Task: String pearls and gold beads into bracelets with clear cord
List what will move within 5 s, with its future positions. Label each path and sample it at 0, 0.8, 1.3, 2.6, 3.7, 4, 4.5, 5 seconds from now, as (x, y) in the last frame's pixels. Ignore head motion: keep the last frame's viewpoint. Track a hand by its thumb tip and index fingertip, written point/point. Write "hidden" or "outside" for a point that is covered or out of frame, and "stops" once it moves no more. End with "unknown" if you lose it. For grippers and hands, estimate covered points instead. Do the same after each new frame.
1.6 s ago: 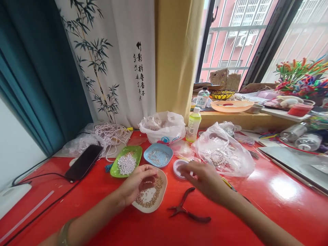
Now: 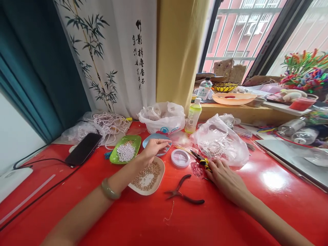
yellow and black long-nose pliers: (204, 162) (188, 159) (189, 158) (185, 152) (191, 141) (202, 138) (205, 146) (170, 179)
left hand: (170, 143)/(171, 142) (172, 142)/(172, 143) (178, 153)/(181, 152) (178, 150)/(179, 147) (176, 156)/(179, 153) (179, 165)/(182, 169) (161, 160)/(164, 163) (155, 181)/(162, 174)
right hand: (206, 169)/(207, 170) (191, 164)/(184, 165) (191, 164)/(185, 169) (183, 161)/(192, 161) (194, 149)/(191, 147) (203, 145)/(201, 143) (206, 155)/(202, 151) (178, 196)/(169, 190)

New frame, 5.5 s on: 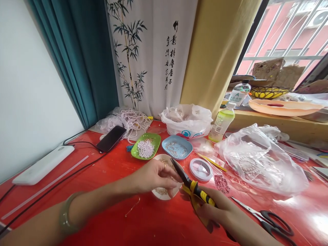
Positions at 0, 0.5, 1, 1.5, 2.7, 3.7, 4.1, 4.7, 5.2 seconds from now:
yellow and black long-nose pliers: (194, 188) (194, 186) (197, 181) (198, 185) (224, 172) stops
length of clear cord: hidden hidden hidden hidden (188, 154) (168, 156) (172, 160) (174, 162) (175, 163)
left hand: (179, 187)/(184, 184) (172, 185)/(181, 181) (167, 184)/(179, 181) (189, 181)/(190, 179) (189, 151)/(185, 151) (151, 153)/(153, 151) (151, 151)/(153, 152) (172, 161)/(171, 160) (171, 158)/(171, 157)
right hand: (200, 210)/(191, 205) (199, 206)/(188, 200) (202, 201)/(192, 194) (199, 202)/(195, 196) (224, 177)/(231, 175) (167, 157)/(169, 159) (172, 159)/(174, 163) (175, 163)/(177, 168) (176, 165)/(179, 170)

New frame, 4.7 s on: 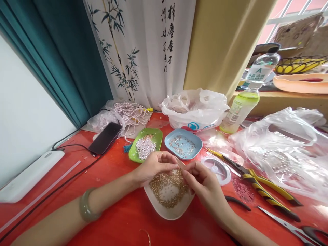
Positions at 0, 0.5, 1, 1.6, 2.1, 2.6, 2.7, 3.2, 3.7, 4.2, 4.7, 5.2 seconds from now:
length of clear cord: (181, 169) (182, 170) (181, 169) (177, 172) (179, 175) (184, 166) (184, 164) (184, 159) stops
left hand: (179, 167)/(176, 165) (177, 164)/(176, 161) (177, 165)/(177, 163) (183, 166)/(184, 162) (194, 164)/(196, 169) (139, 154)/(143, 151) (143, 156)/(144, 157) (168, 163)/(173, 165) (173, 164)/(172, 167) (179, 158)/(178, 159) (178, 155)/(177, 155) (178, 156)/(178, 156)
right hand: (183, 171)/(186, 176) (184, 173)/(188, 180) (184, 173)/(188, 179) (179, 174)/(180, 181) (181, 176)/(180, 182) (186, 168)/(185, 173) (187, 166)/(186, 171) (186, 160)/(185, 164) (186, 161)/(186, 165) (185, 164)/(185, 169) stops

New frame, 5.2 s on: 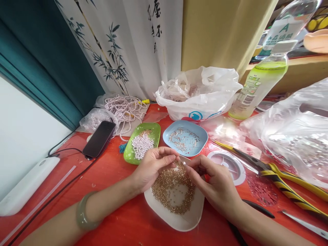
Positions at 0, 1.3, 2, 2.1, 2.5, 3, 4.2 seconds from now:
left hand: (177, 157)/(177, 156) (179, 157)/(179, 156) (181, 162)/(179, 155) (181, 162)/(179, 153) (154, 141)/(156, 141) (152, 147)/(154, 149) (178, 158)/(177, 156)

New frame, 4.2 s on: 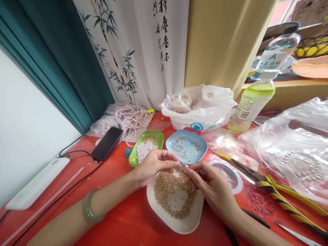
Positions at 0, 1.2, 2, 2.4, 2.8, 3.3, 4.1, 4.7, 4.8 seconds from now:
left hand: (180, 164)/(179, 162) (181, 166)/(177, 162) (181, 166)/(178, 163) (181, 166)/(178, 162) (183, 171)/(180, 166) (179, 161)/(180, 163) (174, 155)/(175, 156) (171, 188)/(176, 189) (171, 191)/(174, 188)
right hand: (188, 170)/(187, 175) (188, 174)/(190, 182) (188, 174)/(190, 182) (188, 174)/(190, 182) (187, 173)/(188, 181) (184, 174)/(182, 169) (183, 174)/(180, 171) (185, 171)/(183, 170) (186, 171)/(184, 170)

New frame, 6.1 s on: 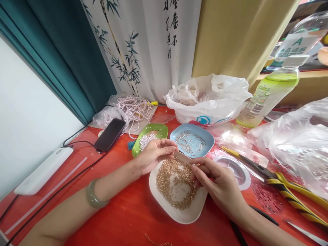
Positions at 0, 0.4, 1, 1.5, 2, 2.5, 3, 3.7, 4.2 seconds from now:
left hand: (176, 149)/(176, 147) (175, 146)/(174, 144) (175, 146)/(175, 144) (175, 146)/(174, 144) (175, 145)/(176, 144) (177, 148)/(177, 145) (180, 151)/(181, 146) (187, 159)/(192, 156) (187, 156)/(192, 150)

